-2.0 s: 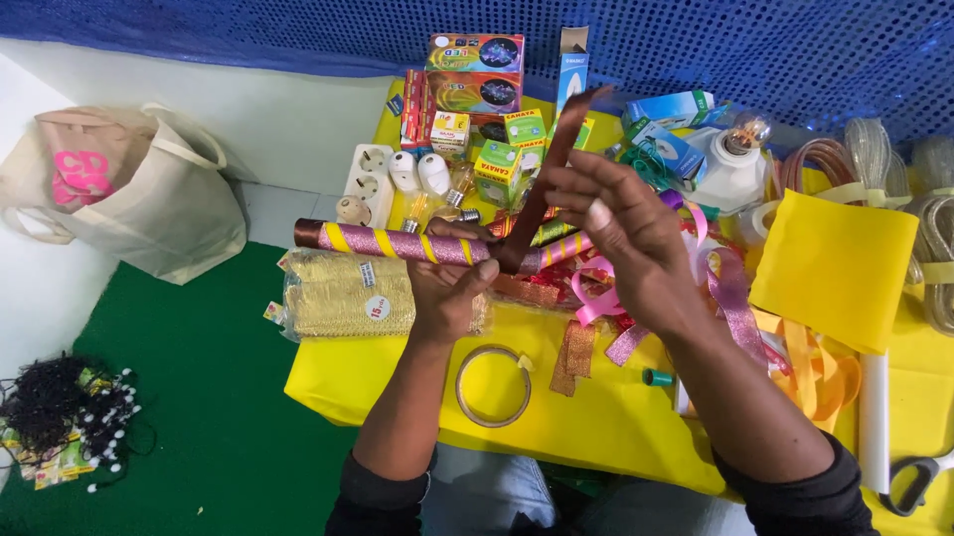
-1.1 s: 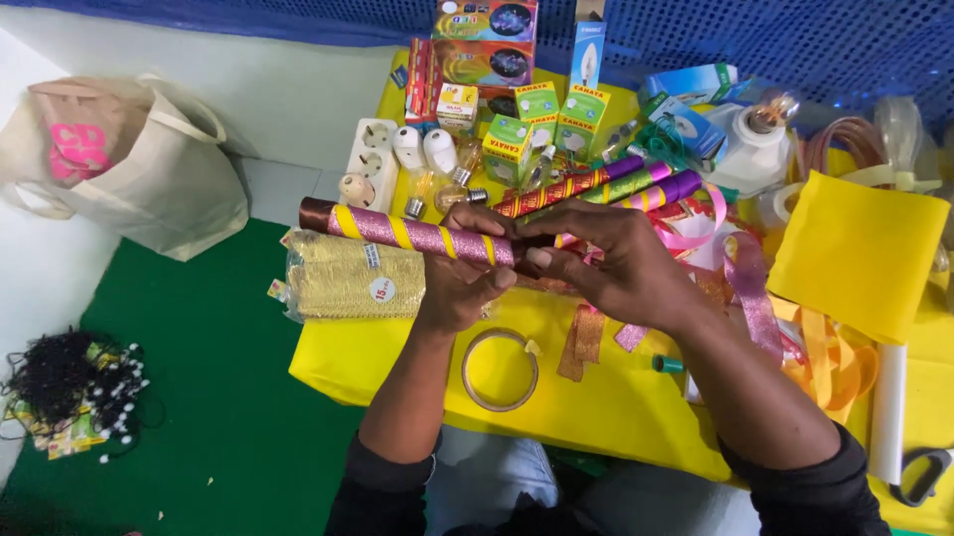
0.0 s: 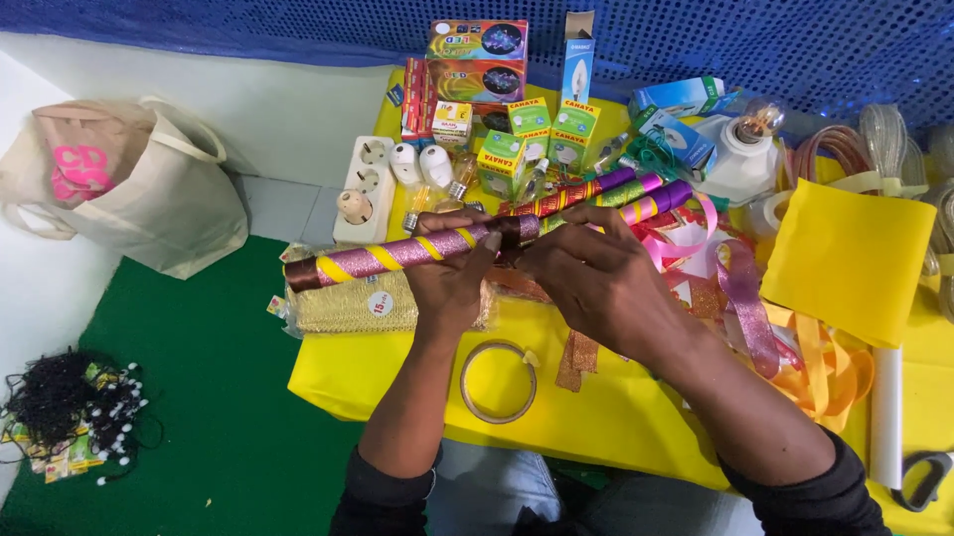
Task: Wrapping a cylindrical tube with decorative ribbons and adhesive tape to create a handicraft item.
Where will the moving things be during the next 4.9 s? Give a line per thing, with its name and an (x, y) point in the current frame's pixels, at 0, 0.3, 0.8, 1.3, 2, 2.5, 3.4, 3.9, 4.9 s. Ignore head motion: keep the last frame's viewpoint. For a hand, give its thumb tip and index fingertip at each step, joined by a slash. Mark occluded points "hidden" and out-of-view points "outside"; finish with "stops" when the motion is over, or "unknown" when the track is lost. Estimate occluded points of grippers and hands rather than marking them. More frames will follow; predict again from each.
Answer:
pink glitter tube with yellow spiral stripe: (417, 252) (422, 256) (433, 271) (439, 260) (441, 248) (431, 248) (407, 237) (413, 246) (420, 252)
dark brown satin ribbon: (510, 235) (513, 236) (533, 271) (528, 272) (511, 277) (484, 276) (497, 263) (517, 261) (525, 224)
left hand: (499, 235)/(464, 226) (506, 241)/(474, 231) (518, 289)/(498, 263) (502, 296)/(490, 256) (477, 279)/(482, 248) (432, 286)/(463, 252) (439, 239)/(447, 210) (469, 244)/(447, 216) (489, 251)/(468, 226)
right hand: (529, 266)/(527, 275) (531, 262)/(523, 274) (549, 240)/(545, 247) (545, 250)/(536, 252) (536, 244)/(529, 253) (526, 263)/(515, 255) (506, 276)/(500, 279) (518, 272)/(513, 280) (561, 226)/(538, 205)

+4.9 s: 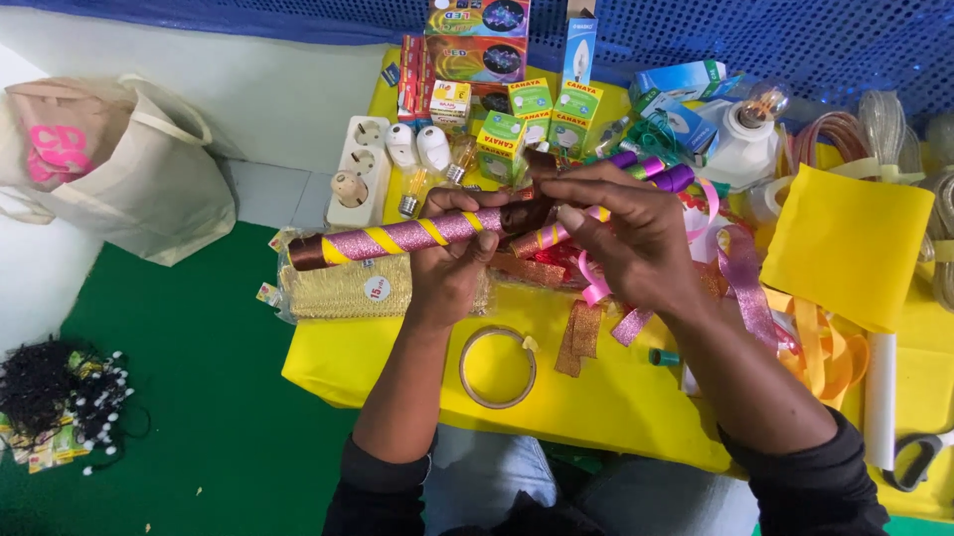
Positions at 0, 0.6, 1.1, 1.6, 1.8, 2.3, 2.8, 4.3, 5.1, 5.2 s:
pink glitter tube with yellow spiral stripe: (422, 234) (413, 210) (414, 205) (406, 208) (403, 205) (411, 205) (415, 211) (398, 214) stops
dark brown satin ribbon: (531, 205) (514, 217) (517, 206) (513, 217) (505, 225) (509, 230) (524, 229) (491, 206) (479, 198) (483, 199)
left hand: (492, 234)/(470, 208) (475, 235)/(465, 202) (503, 229)/(466, 188) (498, 233)/(456, 188) (497, 240)/(453, 190) (493, 242)/(457, 198) (506, 247)/(468, 207) (483, 220)/(442, 181) (463, 213)/(424, 163) (470, 213)/(428, 163)
right hand: (567, 207)/(545, 185) (538, 227)/(529, 191) (525, 230)/(523, 185) (552, 215)/(522, 183) (540, 229)/(513, 198) (551, 215)/(538, 218) (560, 203)/(556, 209) (518, 237)/(514, 245) (530, 229)/(526, 220) (522, 235)/(520, 228)

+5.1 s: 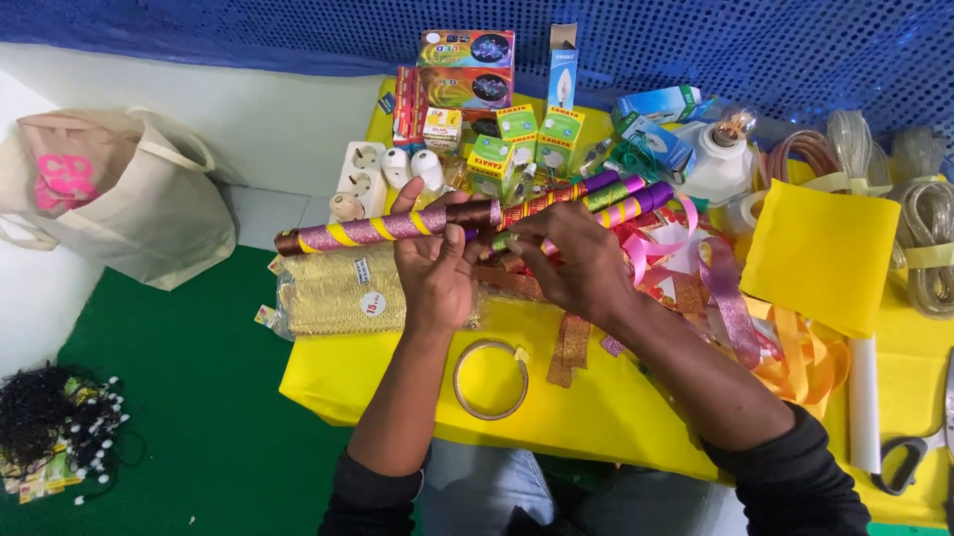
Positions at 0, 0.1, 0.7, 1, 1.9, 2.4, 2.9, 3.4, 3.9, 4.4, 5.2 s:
pink glitter tube with yellow spiral stripe: (391, 228) (390, 226) (399, 233) (405, 234) (400, 245) (404, 253) (401, 224) (386, 187) (492, 176) (525, 177) (542, 171)
dark brown satin ribbon: (470, 214) (473, 215) (487, 225) (492, 226) (494, 234) (501, 237) (491, 232) (479, 233) (518, 268) (531, 282) (533, 272)
left hand: (454, 228)/(417, 183) (461, 229)/(421, 183) (474, 239)/(439, 192) (478, 242)/(450, 202) (502, 254)/(451, 219) (507, 251)/(460, 227) (499, 248)/(442, 197) (498, 243)/(466, 196) (522, 289)/(530, 228) (534, 302)/(547, 237) (533, 288)/(541, 238)
right hand: (519, 243)/(515, 234) (511, 248)/(509, 242) (523, 243)/(519, 252) (527, 240)/(523, 246) (535, 233)/(539, 240) (544, 228)/(543, 235) (520, 234)/(517, 218) (506, 241)/(504, 233) (548, 214)/(521, 201) (519, 253)/(511, 228) (530, 239)/(537, 197)

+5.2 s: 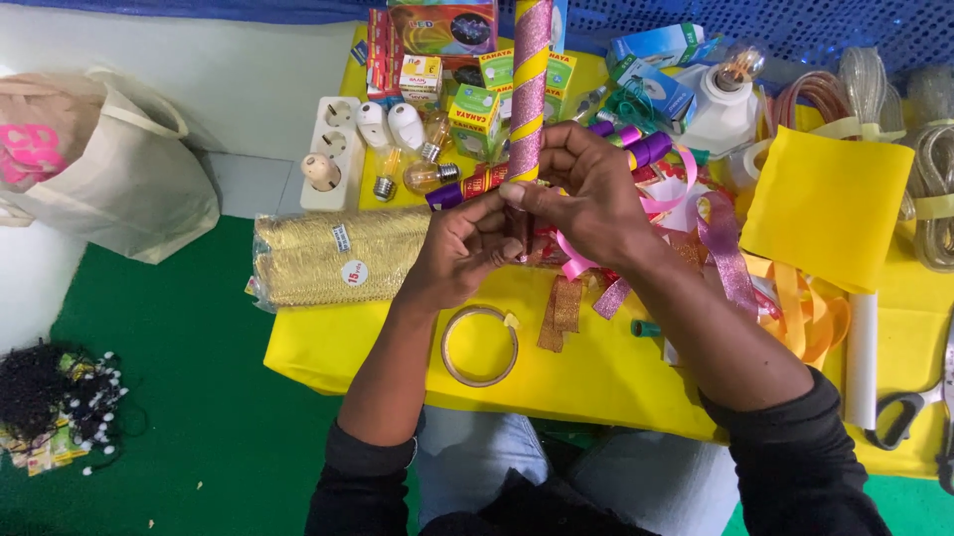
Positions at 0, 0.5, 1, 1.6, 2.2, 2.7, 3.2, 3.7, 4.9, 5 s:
pink glitter tube with yellow spiral stripe: (526, 119) (523, 124) (537, 122) (535, 121) (512, 115) (508, 110) (352, 109) (335, 126) (262, 143) (253, 144)
dark brown satin ribbon: (519, 231) (519, 235) (521, 232) (517, 232) (510, 235) (506, 227) (450, 192) (445, 191) (382, 172) (376, 172)
left hand: (519, 248)/(527, 194) (526, 259)/(534, 203) (527, 256)/(528, 193) (524, 249)/(523, 193) (518, 250)/(529, 202) (514, 243)/(523, 200) (445, 202)/(450, 155) (443, 200)/(438, 155) (394, 182)/(364, 145) (384, 179)/(356, 144)
right hand: (515, 195)/(522, 149) (522, 182)/(510, 128) (518, 182)/(538, 132) (516, 185)/(542, 132) (510, 197)/(512, 119) (508, 203)/(522, 112) (491, 212)/(491, 191) (487, 214)/(477, 184) (459, 262)/(459, 261) (444, 266)/(447, 273)

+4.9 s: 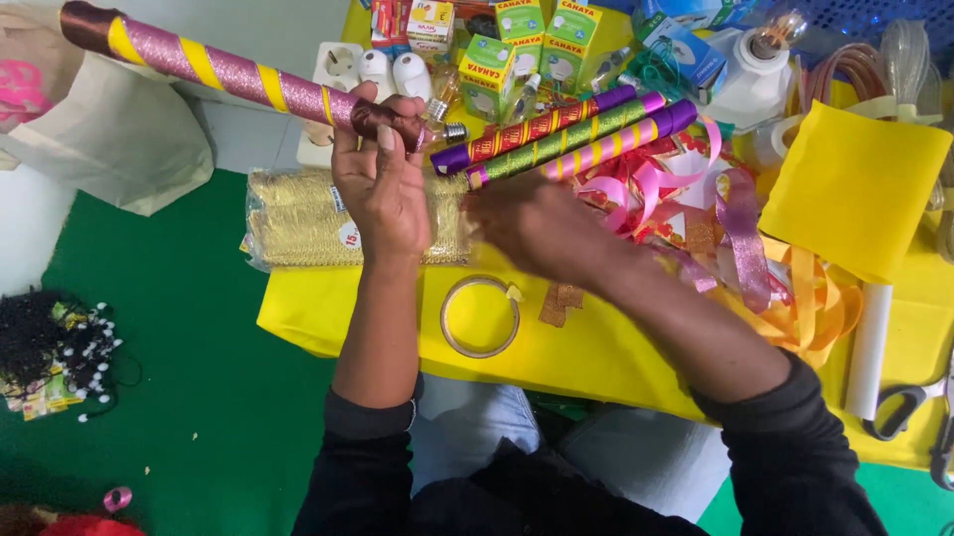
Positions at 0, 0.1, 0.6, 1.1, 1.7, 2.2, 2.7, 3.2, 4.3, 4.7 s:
pink glitter tube with yellow spiral stripe: (253, 83) (243, 84) (235, 90) (240, 88) (250, 85) (318, 87) (391, 73) (442, 70) (357, 93) (364, 72)
dark brown satin ribbon: (386, 125) (379, 125) (378, 124) (385, 123) (390, 125) (442, 138) (494, 149) (520, 159) (470, 141) (469, 145)
left hand: (398, 137)/(367, 93) (388, 134)/(358, 92) (388, 134)/(355, 95) (401, 138)/(367, 95) (402, 136)/(372, 95) (447, 149)/(434, 109) (499, 171)/(488, 125) (520, 175)/(522, 127) (473, 158)/(459, 112) (477, 162)/(464, 104)
right hand: (464, 229)/(464, 227) (448, 232)/(451, 239) (445, 259)/(429, 250) (449, 256)/(432, 251) (468, 257)/(465, 249) (543, 167)/(527, 130) (577, 138)/(567, 111) (617, 107)/(602, 100) (568, 144)/(557, 136) (553, 154)/(546, 145)

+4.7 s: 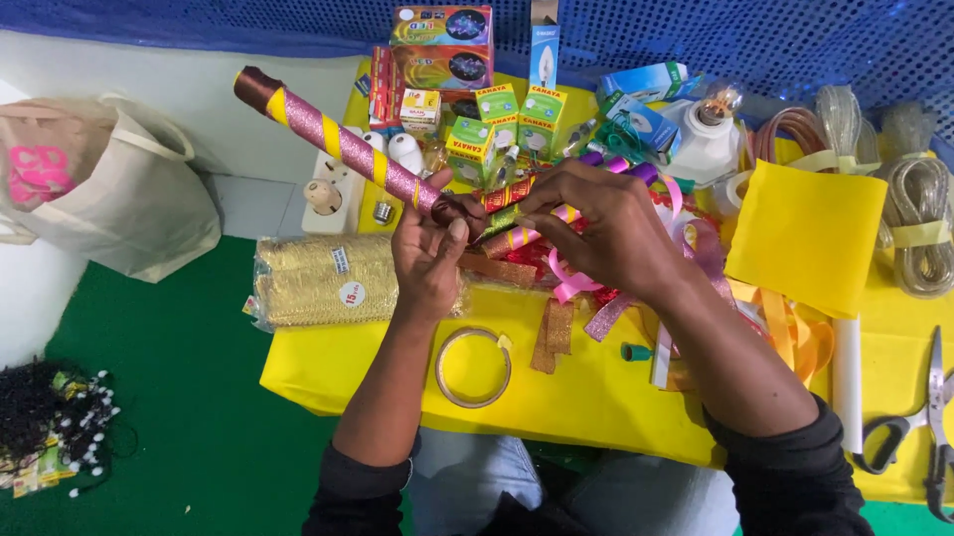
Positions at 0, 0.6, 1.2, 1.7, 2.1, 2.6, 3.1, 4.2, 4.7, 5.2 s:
pink glitter tube with yellow spiral stripe: (364, 158) (382, 140) (391, 150) (370, 158) (378, 155) (375, 149) (381, 147) (400, 142) (404, 143) (411, 142)
dark brown satin ribbon: (456, 213) (456, 212) (455, 213) (451, 211) (451, 205) (453, 214) (464, 215) (468, 223) stops
left hand: (463, 228)/(450, 178) (465, 225)/(450, 172) (456, 225)/(421, 168) (461, 224)/(421, 169) (459, 214)/(430, 177) (464, 223)/(427, 171) (473, 227)/(434, 168) (483, 236)/(450, 178) (485, 234)/(459, 177) (486, 243)/(467, 187)
right hand: (528, 219)/(521, 212) (526, 218)/(511, 208) (510, 233)/(500, 174) (496, 249)/(495, 177) (493, 259)/(486, 192) (517, 222)/(525, 144) (507, 229)/(501, 165) (503, 237)/(490, 186) (501, 234)/(487, 186) (504, 237)/(487, 193)

